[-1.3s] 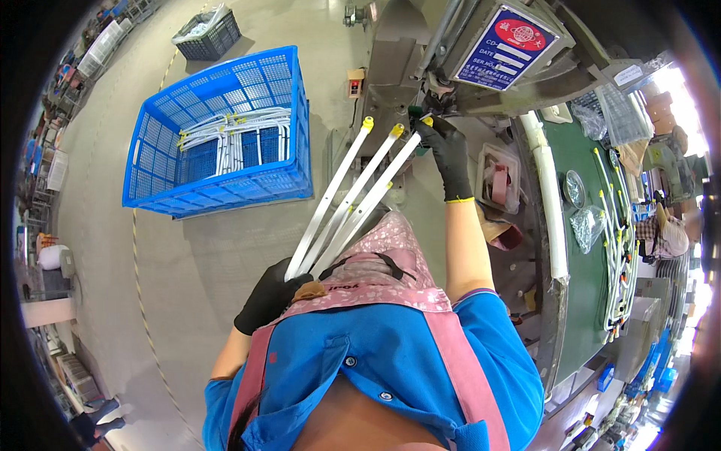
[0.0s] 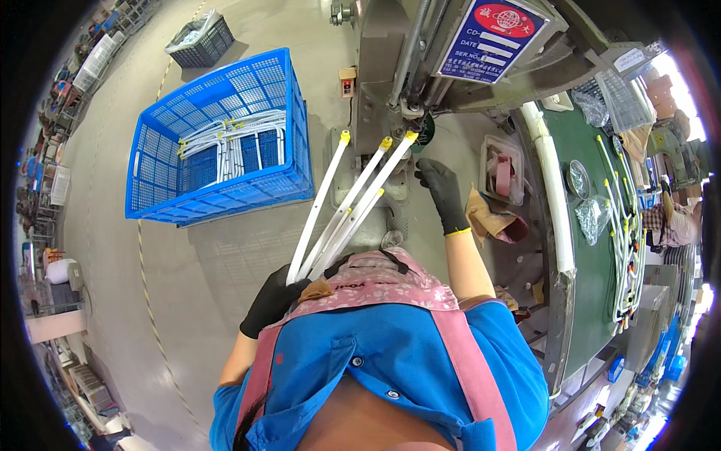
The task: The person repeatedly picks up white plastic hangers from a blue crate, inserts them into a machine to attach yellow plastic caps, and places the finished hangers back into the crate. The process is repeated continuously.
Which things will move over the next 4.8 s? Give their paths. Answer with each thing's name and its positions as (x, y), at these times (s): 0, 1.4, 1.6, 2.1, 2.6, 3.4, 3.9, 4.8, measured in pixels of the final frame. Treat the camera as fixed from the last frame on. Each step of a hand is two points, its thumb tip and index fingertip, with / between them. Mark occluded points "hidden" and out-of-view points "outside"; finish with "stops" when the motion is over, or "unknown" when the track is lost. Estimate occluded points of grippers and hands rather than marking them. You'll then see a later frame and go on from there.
bundle of white U-shaped hangers with yellow caps: (341, 214) (328, 352) (354, 415) outside outside hidden hidden hidden
left hand: (306, 282)/(308, 273) (358, 419)/(311, 391) outside outside outside (389, 383)/(392, 384) (302, 357)/(304, 356) (248, 162)/(249, 160)
right hand: (421, 163)/(417, 162) (373, 310)/(370, 317) (392, 354)/(391, 360) (402, 450)/outside (390, 448)/(386, 447) (366, 331)/(363, 319) (333, 255)/(339, 251) (311, 133)/(328, 125)

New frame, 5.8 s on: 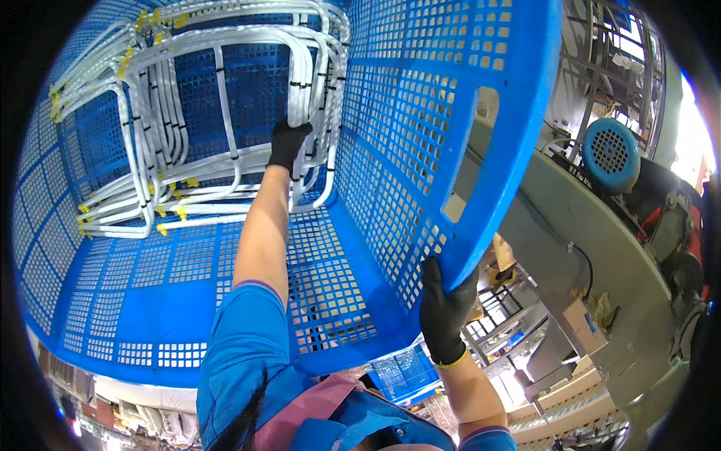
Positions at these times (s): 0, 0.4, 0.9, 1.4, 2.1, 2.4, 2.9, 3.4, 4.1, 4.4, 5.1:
bundle of white U-shaped hangers with yellow caps: (295, 104) (214, 92) outside outside outside outside outside (456, 434) (479, 431) (483, 435) (488, 436)
left hand: (313, 126)/(301, 117) (267, 125)/(266, 99) unknown
right hand: (430, 263)/(450, 250) (421, 247)/(443, 234) (402, 215)/(431, 196) (478, 433)/(478, 423) outside outside (452, 447)/(430, 444) (481, 435)/(459, 435) (540, 408)/(541, 407) (548, 407)/(560, 398) (551, 413)/(563, 403)

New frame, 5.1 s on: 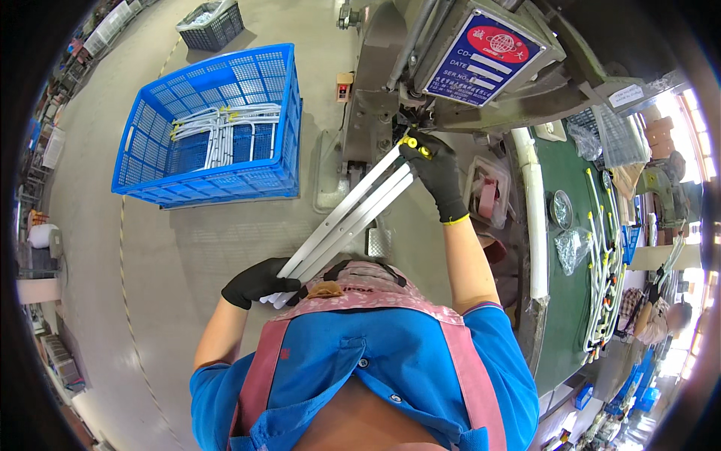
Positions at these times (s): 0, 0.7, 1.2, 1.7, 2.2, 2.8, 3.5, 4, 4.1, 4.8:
bundle of white U-shaped hangers with yellow caps: (347, 223) (344, 226) (331, 234) (339, 232) (342, 228) (343, 222) (335, 224) (336, 222) (334, 226) (330, 231)
left hand: (300, 287)/(307, 275) (303, 282)/(306, 279) (291, 293)/(296, 288) (303, 292)/(309, 281) (305, 290)/(308, 282) (306, 287)/(311, 280) (302, 285)/(308, 273) (298, 294)/(305, 284) (299, 293)/(306, 283) (297, 305)/(303, 288)
right hand: (405, 149)/(411, 135) (402, 145)/(406, 137) (391, 123)/(393, 118) (379, 138)/(385, 141) (404, 159)/(400, 160) (402, 156)/(399, 151) (400, 139)/(402, 128) (399, 133)/(401, 129) (395, 132)/(398, 127) (386, 141)/(384, 136)

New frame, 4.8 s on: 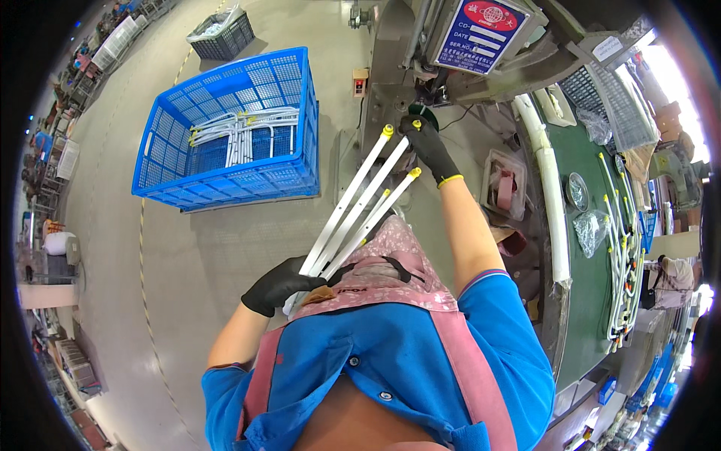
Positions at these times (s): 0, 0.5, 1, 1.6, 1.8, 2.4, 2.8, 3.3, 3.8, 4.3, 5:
bundle of white U-shaped hangers with yellow caps: (355, 212) (353, 211) (350, 201) (333, 212) (334, 213) (337, 211) (344, 220) (339, 216) (347, 200) (334, 166) (418, 179)
left hand: (323, 284)/(329, 269) (322, 279)/(330, 270) (319, 269)/(327, 263) (305, 270)/(313, 262) (307, 273)/(314, 268) (310, 277)/(312, 268) (320, 280)/(321, 275) (320, 281)/(320, 277) (329, 263)/(334, 248) (365, 182)/(332, 129) (325, 221)/(349, 167)
right hand: (404, 128)/(402, 124) (416, 155)/(412, 149) (424, 122)/(424, 114) (415, 118)/(416, 116) (416, 118)/(417, 117) (406, 123)/(405, 123) (403, 129)/(404, 129) (407, 142)/(405, 144) (416, 182)/(404, 193) (436, 214)/(411, 246) (496, 174)/(466, 162)

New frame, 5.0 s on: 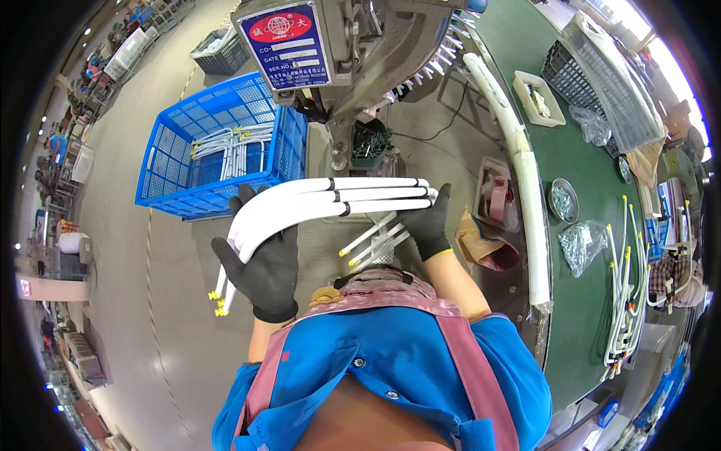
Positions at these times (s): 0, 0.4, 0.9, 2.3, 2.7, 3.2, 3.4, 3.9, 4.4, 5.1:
bundle of white U-shaped hangers with yellow caps: (327, 198) (334, 212) (371, 197) (319, 210) (317, 214) (325, 223) (326, 222) (320, 217) (305, 214) (307, 215)
left hand: (213, 243)/(235, 197) (280, 284)/(293, 272) (329, 247)/(339, 236) (283, 270)/(292, 257) (279, 270)/(288, 258) (281, 266)/(291, 259) (283, 268)/(293, 260) (284, 267)/(292, 260) (273, 268)/(284, 260) (278, 269)/(287, 263)
right hand: (447, 185)/(410, 174) (420, 147)/(402, 147) (292, 271)/(289, 271) (366, 139)/(371, 135) (360, 142)/(367, 135) (383, 161)/(396, 149) (388, 162)/(394, 156) (386, 151)/(390, 144) (367, 136)/(372, 130) (356, 137)/(364, 131)

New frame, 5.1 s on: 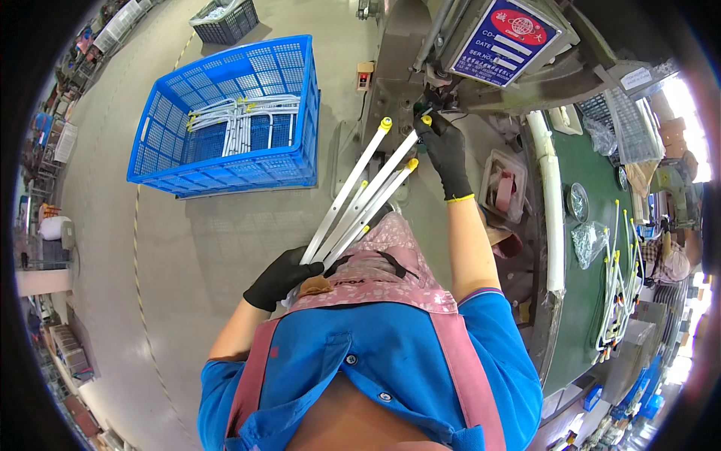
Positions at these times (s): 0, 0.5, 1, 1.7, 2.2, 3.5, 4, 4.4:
bundle of white U-shaped hangers with yellow caps: (358, 205) (358, 210) (356, 208) (344, 198) (343, 198) (345, 200) (302, 217) (273, 292)
left hand: (322, 268)/(328, 258) (323, 274)/(330, 267) (321, 274)/(327, 262) (316, 270)/(323, 255) (310, 269)/(316, 254) (317, 267)/(326, 252) (315, 273)/(310, 253) (314, 292)/(291, 277)
right hand: (418, 124)/(422, 118) (412, 129)/(415, 125) (418, 163)/(417, 165) (419, 119)/(421, 108) (419, 120)/(423, 113) (417, 179)/(415, 180) (403, 210)/(399, 214) (369, 239)/(364, 242)

